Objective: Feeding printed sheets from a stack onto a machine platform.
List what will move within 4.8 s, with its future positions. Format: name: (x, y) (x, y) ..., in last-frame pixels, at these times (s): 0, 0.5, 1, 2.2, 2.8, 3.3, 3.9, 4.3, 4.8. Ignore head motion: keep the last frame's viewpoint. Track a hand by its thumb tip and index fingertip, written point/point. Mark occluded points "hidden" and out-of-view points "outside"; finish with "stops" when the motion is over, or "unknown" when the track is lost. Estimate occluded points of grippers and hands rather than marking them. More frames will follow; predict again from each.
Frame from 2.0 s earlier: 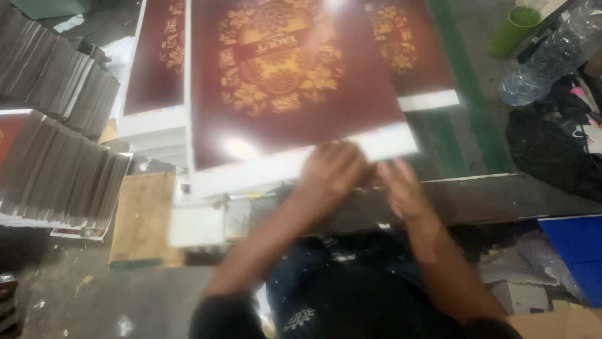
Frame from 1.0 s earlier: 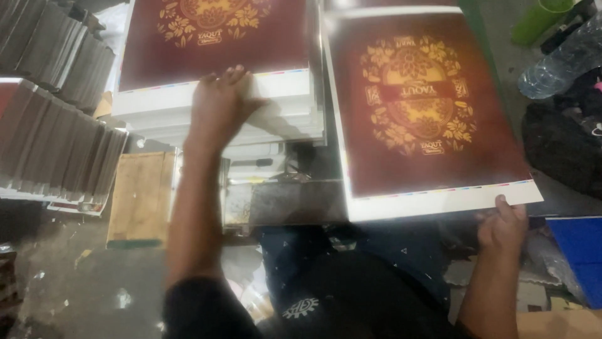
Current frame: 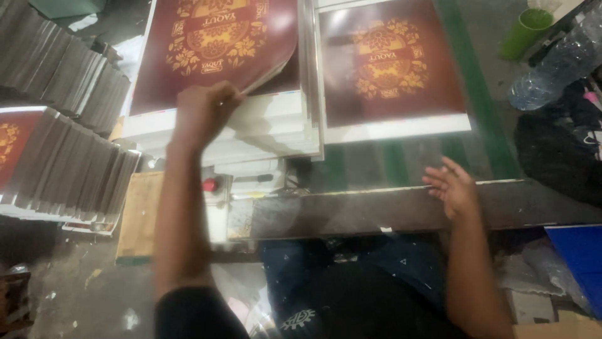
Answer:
maroon and gold printed sheet: (218, 33) (269, 45) (358, 67) (387, 64) (387, 64) hidden hidden hidden hidden
maroon and gold printed sheet: hidden (166, 52) (166, 52) (218, 41) (303, 53) (373, 78) (384, 103) (378, 70) (380, 39)
maroon and gold printed sheet: hidden hidden hidden hidden (183, 47) (183, 47) (213, 51) (211, 44) (214, 40)
left hand: (239, 93)/(233, 96) (328, 134)/(321, 134) (304, 153)/(294, 135) (257, 108)/(256, 113) (390, 181)/(384, 160) (287, 124)/(260, 97) (271, 117)/(255, 115) (250, 93)/(253, 98) (222, 65)/(222, 72)
right hand: (444, 170)/(447, 161) (381, 169)/(376, 148) (451, 174)/(458, 160) (450, 134)/(450, 130) (405, 156)/(392, 150) (483, 186)/(488, 168) (476, 175)/(480, 166) (458, 126)/(455, 125) (438, 170)/(437, 159)

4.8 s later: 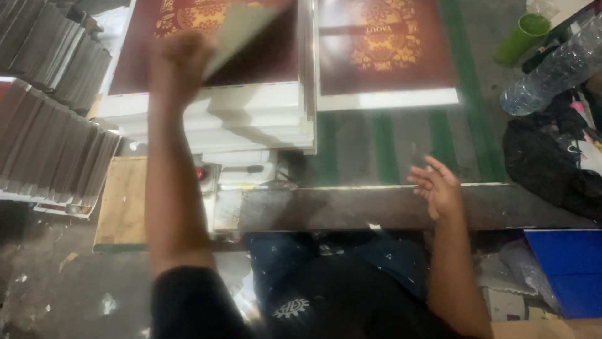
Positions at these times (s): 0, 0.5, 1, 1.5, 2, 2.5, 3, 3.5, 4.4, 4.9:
maroon and gold printed sheet: (207, 19) (295, 41) (379, 70) (389, 88) (383, 50) (383, 50) hidden hidden hidden hidden
maroon and gold printed sheet: hidden (170, 34) (170, 34) (210, 29) (208, 25) (299, 39) (374, 73) (392, 102) (418, 39) (418, 39)
maroon and gold printed sheet: hidden hidden hidden hidden hidden (168, 25) (168, 25) (207, 28) (269, 31) (321, 56)
left hand: (215, 47)/(215, 54) (361, 172)/(365, 154) (276, 115)/(251, 85) (262, 106)/(252, 105) (250, 96)/(249, 97) (374, 178)/(379, 155) (278, 118)/(246, 85) (266, 112)/(240, 108) (336, 133)/(334, 128) (333, 156)/(321, 131)
right hand: (428, 168)/(428, 157) (379, 158)/(366, 155) (470, 185)/(476, 168) (457, 164)/(462, 155) (438, 134)/(442, 128) (389, 164)/(371, 155) (468, 188)/(472, 173) (474, 184)/(479, 176) (384, 165)/(380, 151) (438, 162)/(442, 150)

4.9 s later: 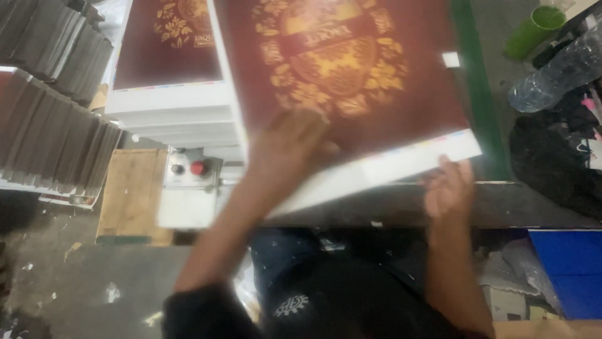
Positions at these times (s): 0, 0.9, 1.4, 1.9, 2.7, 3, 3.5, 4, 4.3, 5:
maroon and gold printed sheet: (327, 45) (392, 94) (426, 15) (426, 15) (426, 15) hidden hidden hidden hidden hidden
maroon and gold printed sheet: (181, 21) (205, 16) (214, 16) (313, 32) (404, 85) (402, 97) (384, 69) (399, 25) (399, 25) hidden
maroon and gold printed sheet: hidden hidden hidden (187, 15) (187, 15) (193, 16) (194, 18) (173, 4) (247, 21) (406, 86)
left hand: (336, 150)/(325, 124) (240, 69)/(242, 67) (245, 72)/(245, 77) (375, 174)/(382, 155) (261, 105)/(249, 77) (240, 71)/(242, 75) (250, 78)/(248, 84) (206, 23)/(208, 27) (363, 151)/(362, 140) (287, 122)/(251, 83)
right hand: (443, 157)/(447, 146) (472, 177)/(479, 168) (450, 136)/(454, 130) (392, 164)/(380, 153) (492, 205)/(495, 195) (481, 198)/(485, 187) (454, 131)/(452, 128) (418, 154)/(418, 144) (387, 155)/(379, 139) (486, 196)/(490, 182)

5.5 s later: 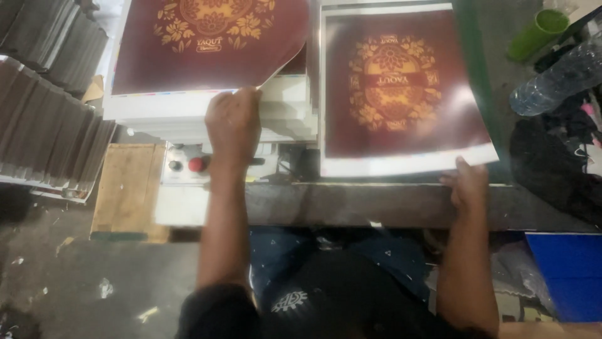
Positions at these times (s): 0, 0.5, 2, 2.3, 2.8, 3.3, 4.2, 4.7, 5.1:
maroon and gold printed sheet: (395, 83) (396, 44) hidden hidden hidden hidden hidden hidden hidden
maroon and gold printed sheet: (216, 15) (242, 8) (399, 93) (396, 78) (421, 12) (421, 12) hidden hidden hidden
maroon and gold printed sheet: hidden (131, 33) (208, 10) (207, 6) outside outside (418, 79) (391, 56) (395, 20)
maroon and gold printed sheet: hidden hidden hidden hidden hidden (142, 14) (142, 14) (214, 2) (234, 7)
left hand: (257, 93)/(256, 98) (291, 101)/(290, 98) (255, 85)/(250, 88) (235, 65)/(237, 70) (241, 59)/(228, 66) (271, 63)/(268, 78) (288, 121)/(264, 87) (273, 115)/(270, 105) (282, 114)/(282, 106)
right hand: (459, 157)/(462, 152) (421, 155)/(422, 145) (462, 176)/(470, 167) (457, 149)/(461, 140) (447, 129)/(458, 124) (392, 143)/(388, 128) (472, 190)/(478, 178) (445, 132)/(449, 127) (410, 146)/(409, 138)

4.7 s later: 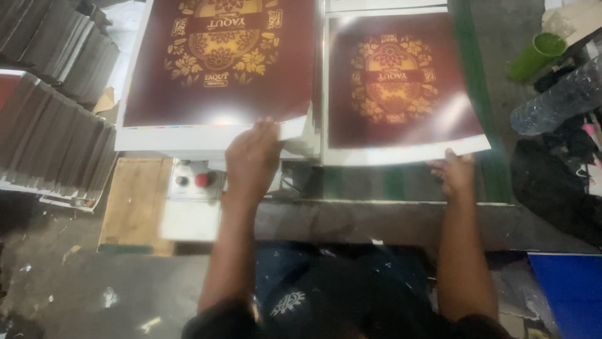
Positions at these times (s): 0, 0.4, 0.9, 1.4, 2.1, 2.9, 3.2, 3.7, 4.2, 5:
maroon and gold printed sheet: (392, 79) (395, 53) hidden hidden hidden hidden hidden hidden hidden hidden
maroon and gold printed sheet: (224, 32) (243, 41) (357, 53) (409, 114) (396, 86) (444, 43) hidden hidden hidden hidden
maroon and gold printed sheet: hidden hidden (217, 26) (217, 26) (230, 26) (340, 58) (384, 86) (410, 127) (396, 97) (440, 44)
maroon and gold printed sheet: hidden hidden hidden hidden hidden (218, 23) (218, 23) (237, 23) (241, 21) (324, 41)
left hand: (277, 136)/(275, 128) (287, 138)/(287, 131) (345, 176)/(349, 155) (278, 133)/(255, 107) (244, 88)/(246, 89) (328, 171)/(321, 164) (269, 133)/(257, 95) (249, 105)/(243, 108) (252, 113)/(242, 117) (347, 156)/(345, 146)
right hand: (448, 149)/(452, 143) (412, 163)/(411, 155) (444, 178)/(445, 176) (488, 220)/(496, 205) (462, 160)/(460, 160) (435, 178)/(435, 169) (480, 200)/(481, 185) (487, 222)/(491, 210) (454, 174)/(459, 166) (392, 178)/(390, 159)

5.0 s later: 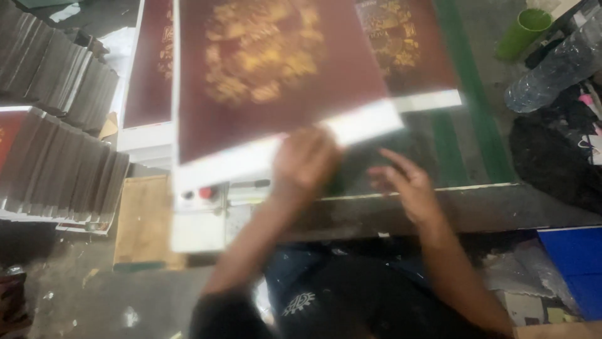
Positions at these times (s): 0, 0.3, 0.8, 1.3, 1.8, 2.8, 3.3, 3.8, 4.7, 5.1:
maroon and gold printed sheet: (265, 45) (299, 59) (393, 93) (393, 112) (379, 63) hidden hidden hidden hidden hidden
maroon and gold printed sheet: (155, 52) (155, 52) (155, 52) (205, 38) (199, 36) (368, 83) (395, 118) (381, 82) (413, 23) (413, 23)
maroon and gold printed sheet: hidden hidden hidden hidden hidden (204, 36) (205, 49) (201, 43) (308, 61) (380, 97)
left hand: (337, 152)/(333, 143) (371, 190)/(364, 169) (269, 138)/(238, 109) (240, 116)/(238, 120) (239, 123)/(236, 122) (274, 135)/(253, 113) (264, 133)/(241, 127) (244, 106)/(243, 106) (348, 179)/(339, 156) (261, 132)/(248, 96)
right hand: (388, 170)/(385, 151) (405, 163)/(398, 159) (487, 197)/(491, 179) (467, 191)/(474, 180) (442, 132)/(441, 133) (472, 185)/(475, 169) (479, 200)/(483, 189) (449, 145)/(449, 141) (433, 164)/(432, 152) (490, 193)/(494, 176)

